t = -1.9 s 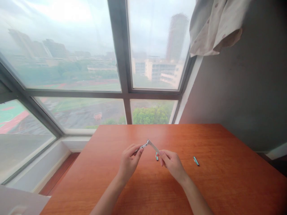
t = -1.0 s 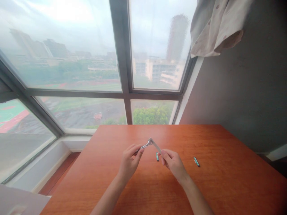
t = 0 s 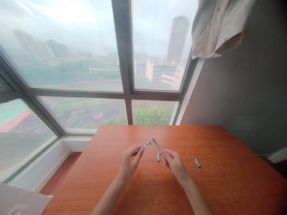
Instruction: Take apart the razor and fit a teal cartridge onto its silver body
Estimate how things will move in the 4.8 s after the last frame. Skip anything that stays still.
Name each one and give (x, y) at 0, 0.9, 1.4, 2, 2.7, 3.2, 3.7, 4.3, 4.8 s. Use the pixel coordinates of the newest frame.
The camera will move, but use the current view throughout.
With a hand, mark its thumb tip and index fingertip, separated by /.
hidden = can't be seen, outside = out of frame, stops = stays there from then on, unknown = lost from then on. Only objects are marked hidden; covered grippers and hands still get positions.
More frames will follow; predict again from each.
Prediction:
right hand: (164, 150)/(160, 159) (163, 151)/(162, 162) (164, 151)/(163, 162) (164, 151)/(164, 162) (163, 152)/(162, 161) (164, 152)/(159, 150) stops

